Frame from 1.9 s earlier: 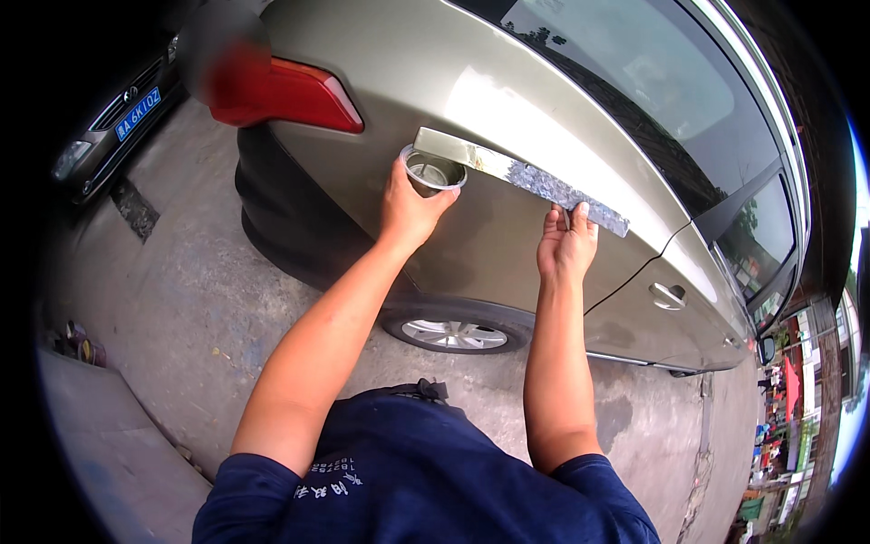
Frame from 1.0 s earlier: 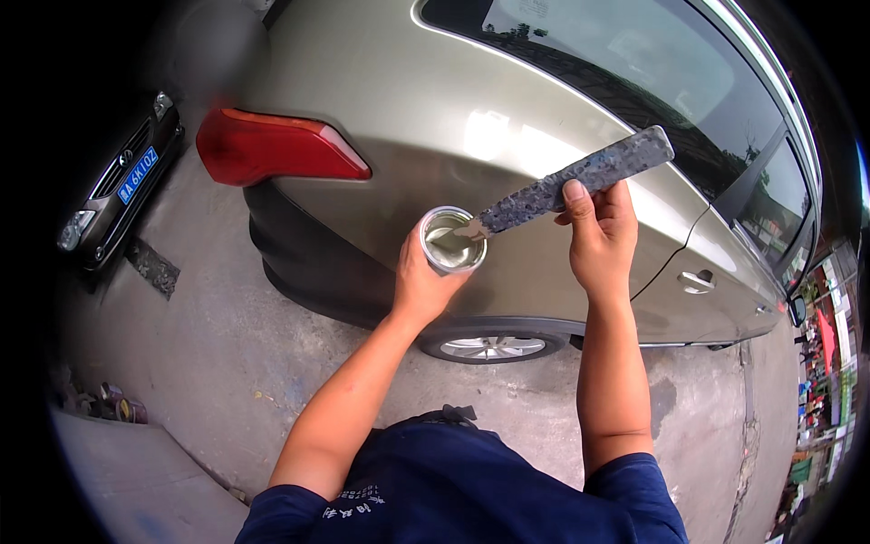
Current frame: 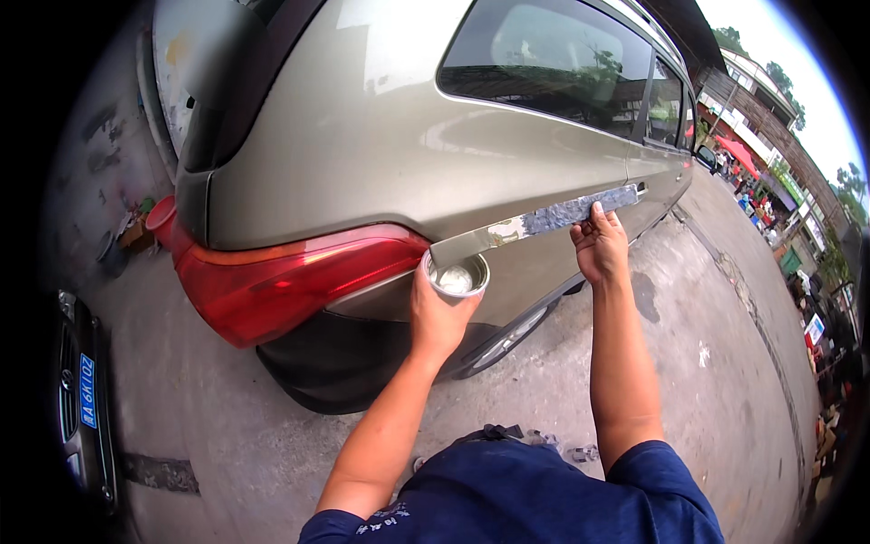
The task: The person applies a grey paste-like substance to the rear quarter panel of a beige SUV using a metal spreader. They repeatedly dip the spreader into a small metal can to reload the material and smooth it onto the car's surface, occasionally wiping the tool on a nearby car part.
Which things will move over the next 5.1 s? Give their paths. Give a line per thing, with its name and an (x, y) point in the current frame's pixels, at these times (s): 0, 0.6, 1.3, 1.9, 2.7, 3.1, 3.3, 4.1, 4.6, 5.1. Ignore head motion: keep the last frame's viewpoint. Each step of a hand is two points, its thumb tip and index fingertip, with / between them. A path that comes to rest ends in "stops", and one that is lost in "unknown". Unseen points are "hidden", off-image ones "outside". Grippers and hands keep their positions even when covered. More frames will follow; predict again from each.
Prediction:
clear plastic paint cup: (457, 273) (460, 280) (465, 288) (506, 356) (478, 408) (315, 332) (289, 310) (289, 244) (289, 240) (292, 248)
paint-crusted metal mixing stick: (536, 222) (531, 224) (553, 236) (555, 282) (574, 355) (399, 249) (386, 207) (408, 145) (399, 144) (407, 147)
right hand: (599, 202)/(595, 208) (593, 208)/(588, 214) (609, 203)/(605, 205) (565, 270)/(568, 271) (594, 343)/(597, 341) (425, 218)/(431, 214) (424, 156)/(429, 161) (490, 108)/(492, 119) (475, 106)/(478, 114) (486, 99)/(490, 109)

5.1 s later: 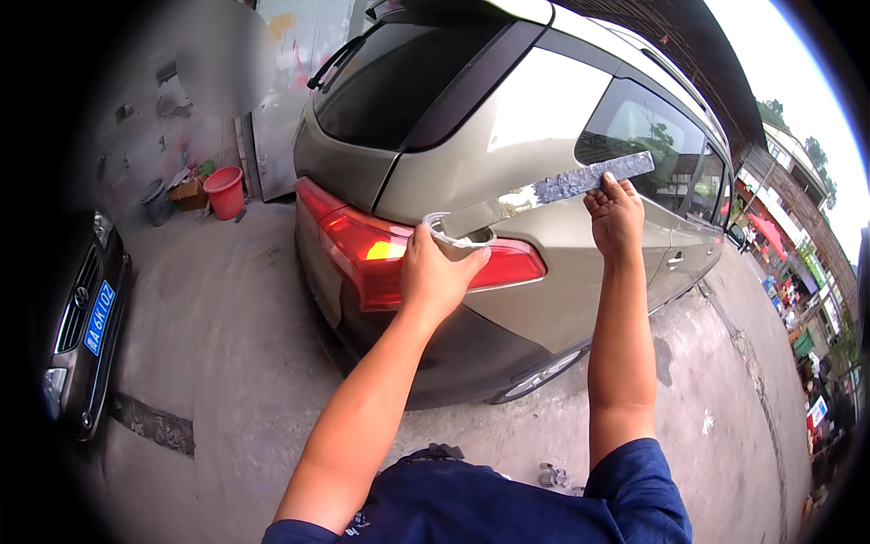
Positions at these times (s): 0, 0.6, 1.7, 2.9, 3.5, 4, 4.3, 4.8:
clear plastic paint cup: (458, 237) (516, 384) (572, 493) (641, 343) (669, 322) (661, 307) (672, 328) (666, 341)
paint-crusted metal mixing stick: (549, 190) (592, 317) (663, 463) (677, 300) (647, 267) (637, 263) (654, 302) (652, 327)
left hand: (483, 251)/(445, 224) (518, 413)/(521, 363) (567, 514)/(582, 477) (647, 355)/(647, 340) (672, 332)/(669, 309) (668, 316)/(654, 295) (678, 332)/(666, 320) (672, 344)/(662, 335)
right hand: (609, 173)/(610, 181) (591, 329)/(599, 316) (660, 473)/(665, 467) (677, 307)/(679, 303) (678, 268)/(681, 253) (657, 276)/(655, 245) (656, 267)/(656, 237) (648, 268)/(648, 240)

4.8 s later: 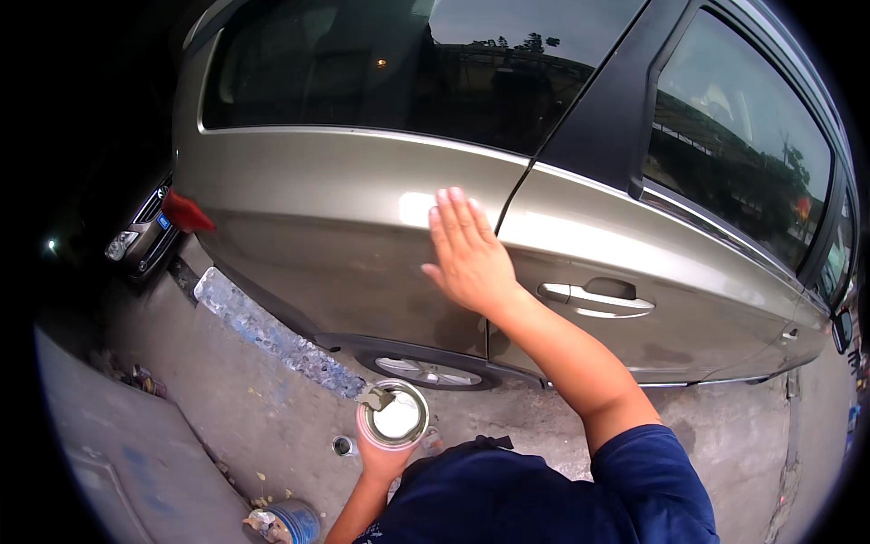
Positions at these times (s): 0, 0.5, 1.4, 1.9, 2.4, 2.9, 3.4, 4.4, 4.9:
clear plastic paint cup: (393, 415) (397, 388) (507, 368) (485, 317) (485, 301) (487, 303) (486, 297) (483, 288) (479, 292)
paint-crusted metal mixing stick: (285, 343) (299, 303) (534, 262) (587, 256) (598, 278) (581, 291) (584, 289) (581, 273) (589, 278)
left hand: (423, 434)/(383, 396) (423, 410)/(386, 368) (507, 396)/(507, 336) (503, 342)/(474, 294) (504, 325)/(469, 280) (507, 324)/(469, 277) (505, 320)/(467, 273) (504, 306)/(461, 270) (501, 314)/(462, 274)
right hand: (422, 267)/(433, 210) (416, 272)/(423, 219) (535, 275)/(543, 264) (597, 252)/(598, 245) (670, 268)/(668, 260) (650, 293)/(648, 285) (651, 295)/(649, 290) (640, 289)/(638, 286) (654, 276)/(651, 270)

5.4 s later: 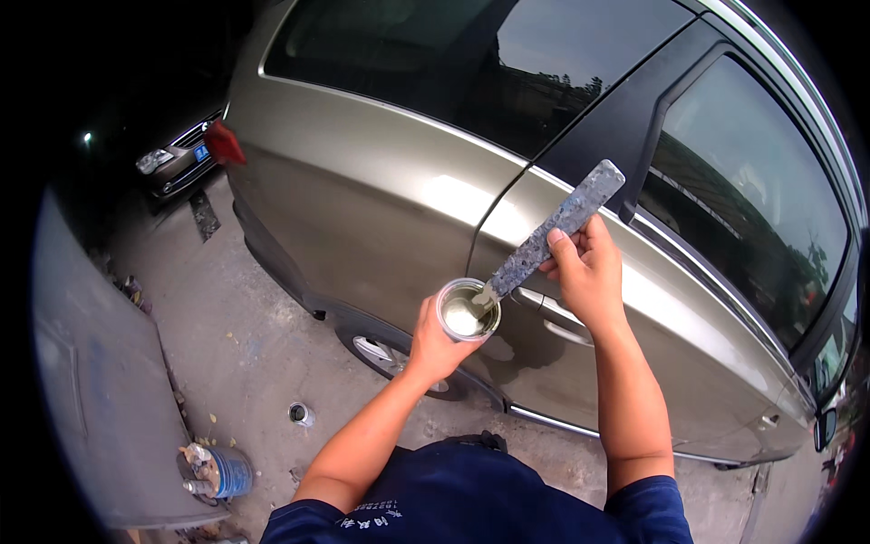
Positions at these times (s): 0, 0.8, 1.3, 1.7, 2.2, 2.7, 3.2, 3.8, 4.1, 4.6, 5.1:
clear plastic paint cup: (468, 310) (458, 283) (448, 271) (444, 267) (444, 284) (416, 398) (350, 484) outside outside outside outside
paint-crusted metal mixing stick: (549, 235) (592, 234) (594, 235) (585, 235) (573, 242) (378, 349) (284, 461) outside outside outside outside
paint can with grey pouring lid: hidden hidden hidden hidden hidden (347, 521) (347, 521) (347, 521) (347, 521) (353, 524) (328, 497)
left hand: (482, 335)/(457, 291) (483, 296)/(432, 272) (475, 281)/(421, 262) (470, 280)/(419, 259) (472, 298)/(418, 274) (440, 413)/(391, 382) (370, 494)/(330, 472) (329, 539)/outside outside outside outside
right hand: (553, 234)/(558, 235) (629, 220)/(623, 219) (633, 229)/(627, 224) (629, 230)/(626, 226) (616, 231)/(613, 226) (391, 362)/(388, 337) (347, 398)/(344, 398) (356, 445)/(355, 443) (351, 488)/(346, 483) (362, 512)/(360, 500) (327, 483)/(323, 472)

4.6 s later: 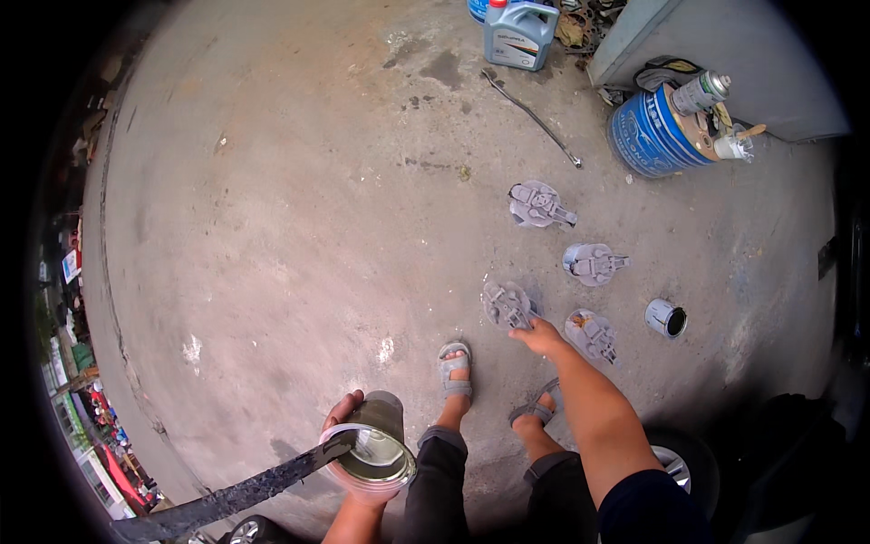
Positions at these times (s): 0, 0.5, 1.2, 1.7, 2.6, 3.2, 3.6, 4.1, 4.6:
clear plastic paint cup: (371, 449) outside outside outside hidden hidden hidden hidden hidden
paint-crusted metal mixing stick: (242, 492) (203, 535) (98, 457) hidden hidden hidden hidden hidden hidden
paint can with grey pouring lid: (507, 306) (608, 404) (667, 433) (704, 499) hidden hidden hidden hidden hidden
left hand: (402, 442)/(352, 402) outside outside outside unknown
right hand: (518, 334)/(531, 331) (627, 416)/(635, 394) (687, 423)/(694, 412) (715, 487)/(731, 459) unknown

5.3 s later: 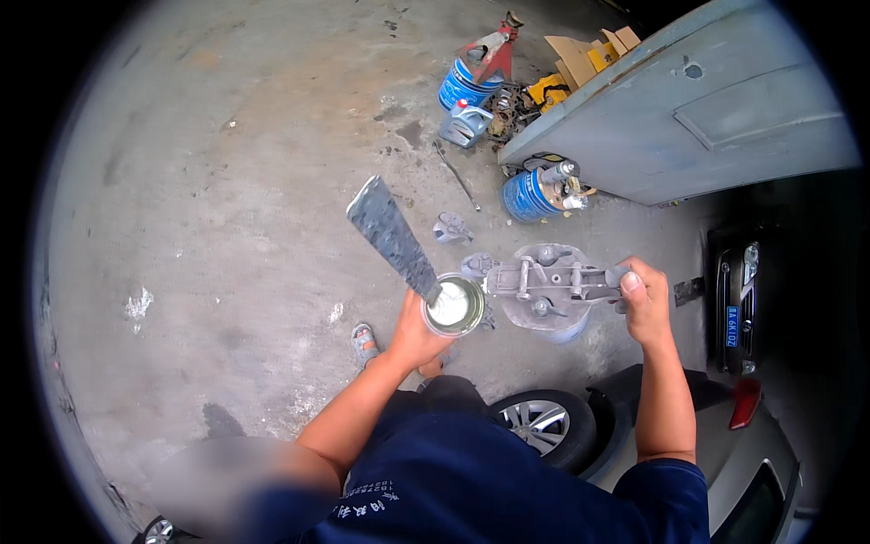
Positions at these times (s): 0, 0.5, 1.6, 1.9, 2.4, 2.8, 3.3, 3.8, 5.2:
clear plastic paint cup: (451, 305) (344, 342) (444, 307) (449, 304) (448, 280) (471, 283) (482, 295) (486, 304) (491, 299)
paint-crusted metal mixing stick: (397, 245) (280, 368) (368, 237) (472, 227) (623, 257) (621, 283) (659, 288) (627, 295) (634, 270)
paint can with grey pouring lid: (546, 288) (427, 271) hidden hidden hidden hidden hidden hidden hidden
left hand: (461, 329)/(445, 285) (364, 342)/(332, 319) (456, 332)/(440, 275) (455, 331)/(446, 266) (463, 308)/(437, 247) (473, 314)/(468, 255) (482, 326)/(483, 265) (481, 337)/(488, 272) (488, 330)/(493, 269)
right hand: (619, 276)/(614, 290) (441, 276)/(437, 283) (476, 265)/(474, 220) (474, 261)/(489, 227) (576, 294)/(593, 274) (600, 306)/(614, 287) (629, 305)/(636, 289) (610, 310)/(611, 288) (610, 294)/(614, 282)

